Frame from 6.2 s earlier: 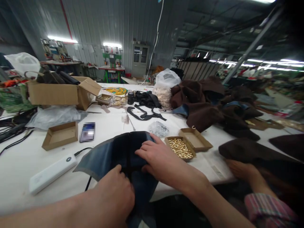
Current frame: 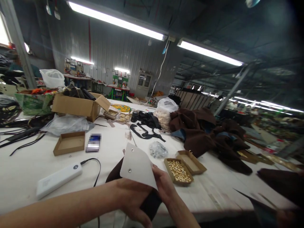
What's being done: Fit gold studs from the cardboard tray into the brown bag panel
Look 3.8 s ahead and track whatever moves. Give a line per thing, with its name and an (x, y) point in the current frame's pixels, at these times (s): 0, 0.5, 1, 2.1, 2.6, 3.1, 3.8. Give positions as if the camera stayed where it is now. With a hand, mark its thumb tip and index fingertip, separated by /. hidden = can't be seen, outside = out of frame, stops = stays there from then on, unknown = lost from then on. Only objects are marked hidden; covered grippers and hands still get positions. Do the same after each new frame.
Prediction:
brown bag panel with blue lining: (140, 193) (142, 197) (140, 193) hidden (131, 195) (131, 199) hidden
white stiffener board with holes: (138, 166) (138, 164) (142, 165) (141, 169) (140, 178) (137, 181) (132, 183)
left hand: outside/(156, 188) (141, 226)/(149, 189) (130, 223)/(135, 188) unknown
right hand: (150, 167)/(147, 162) (151, 165)/(147, 161) (153, 166)/(151, 162) (156, 164)/(159, 162) (157, 165)/(154, 164) (153, 164)/(149, 162) (138, 170)/(135, 167)

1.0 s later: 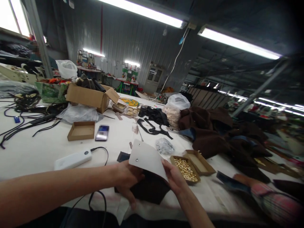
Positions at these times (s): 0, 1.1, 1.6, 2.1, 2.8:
brown bag panel with blue lining: (145, 185) hidden (136, 185) (137, 189) hidden
white stiffener board with holes: (148, 160) (147, 164) (146, 171) (143, 173) (138, 175)
right hand: (160, 162)/(158, 158) (163, 161)/(165, 159) (164, 162)/(161, 160) (160, 160)/(156, 158) (144, 163)/(141, 160)

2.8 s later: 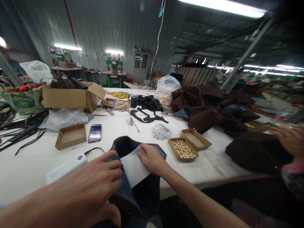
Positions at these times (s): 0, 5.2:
white stiffener board with holes: (136, 167) (129, 181)
right hand: (140, 154)/(137, 152) (119, 159)/(114, 152)

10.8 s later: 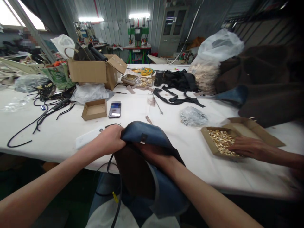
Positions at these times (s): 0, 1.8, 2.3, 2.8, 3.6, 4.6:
brown bag panel with blue lining: (147, 166) (140, 165) (150, 155) (148, 157) (155, 156) (144, 157)
left hand: (120, 143)/(121, 142) (115, 121)/(133, 138) (136, 148)/(135, 130) (133, 150)/(136, 135) (142, 159)/(140, 143) (137, 156)/(137, 141)

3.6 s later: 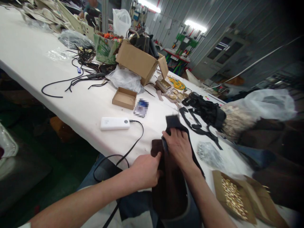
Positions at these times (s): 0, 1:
brown bag panel with blue lining: (173, 177) (166, 174)
right hand: (168, 139)/(164, 133) (175, 157)/(170, 152)

